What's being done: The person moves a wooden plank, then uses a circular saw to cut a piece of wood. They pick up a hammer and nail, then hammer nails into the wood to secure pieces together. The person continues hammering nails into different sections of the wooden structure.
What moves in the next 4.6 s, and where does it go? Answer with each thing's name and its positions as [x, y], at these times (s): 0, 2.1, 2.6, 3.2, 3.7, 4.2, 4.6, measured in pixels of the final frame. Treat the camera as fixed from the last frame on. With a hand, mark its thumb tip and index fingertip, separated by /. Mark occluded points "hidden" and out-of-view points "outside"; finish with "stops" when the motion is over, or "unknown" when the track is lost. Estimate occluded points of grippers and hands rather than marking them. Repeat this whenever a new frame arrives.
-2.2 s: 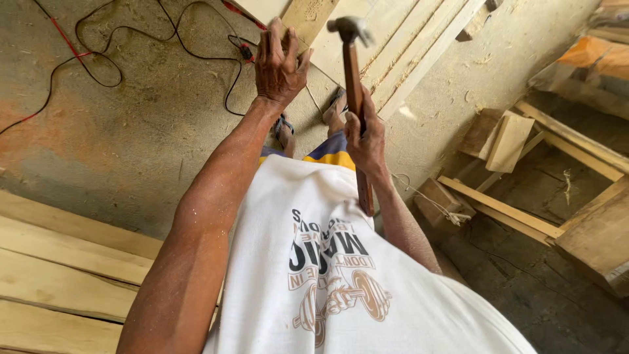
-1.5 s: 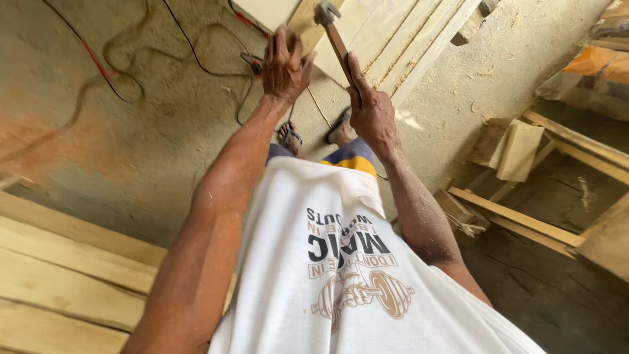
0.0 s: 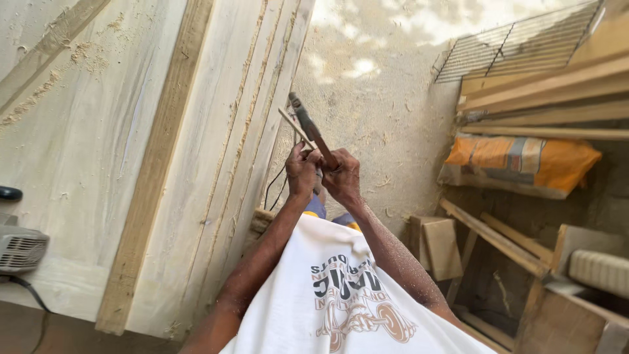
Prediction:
claw hammer with wooden handle: [316, 138] [279, 53] [279, 56] [265, 56] [212, 61] [260, 62] [274, 32]
short thin wooden stick: [296, 128] [263, 63] [259, 63] [237, 58] [218, 52] [236, 64] [248, 30]
left hand: [317, 151]/[307, 138] [213, 106]/[208, 109] [212, 106]/[197, 101] [210, 96]/[181, 89] [211, 98]/[185, 88] [205, 99]/[180, 93] [198, 98]/[175, 86]
right hand: [320, 157]/[322, 161] [278, 66]/[280, 64] [277, 67]/[281, 66] [271, 73]/[274, 60] [233, 72]/[216, 47] [265, 80]/[268, 59] [284, 35]/[287, 40]

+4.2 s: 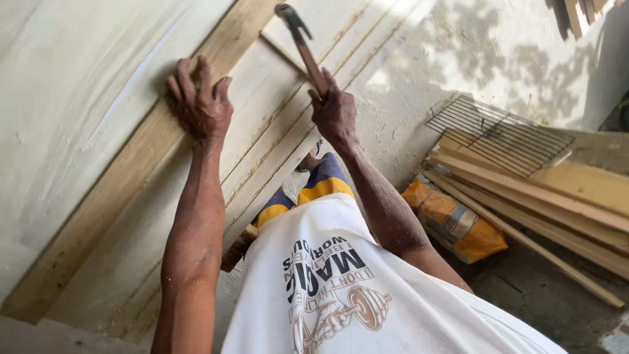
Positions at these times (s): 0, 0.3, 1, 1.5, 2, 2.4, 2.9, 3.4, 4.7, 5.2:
claw hammer with wooden handle: [312, 67] [339, 38] outside outside outside outside outside outside [360, 160] [293, 231]
short thin wooden stick: [284, 54] [313, 19] hidden hidden outside outside outside outside [335, 153] [261, 248]
left hand: [230, 78]/[203, 58] [224, 76]/[204, 53] outside outside outside outside outside outside [335, 148]/[322, 122] [122, 238]/[102, 231]
right hand: [308, 91]/[322, 68] [349, 49]/[347, 53] outside outside outside outside outside outside [342, 172]/[341, 174] [285, 247]/[285, 243]

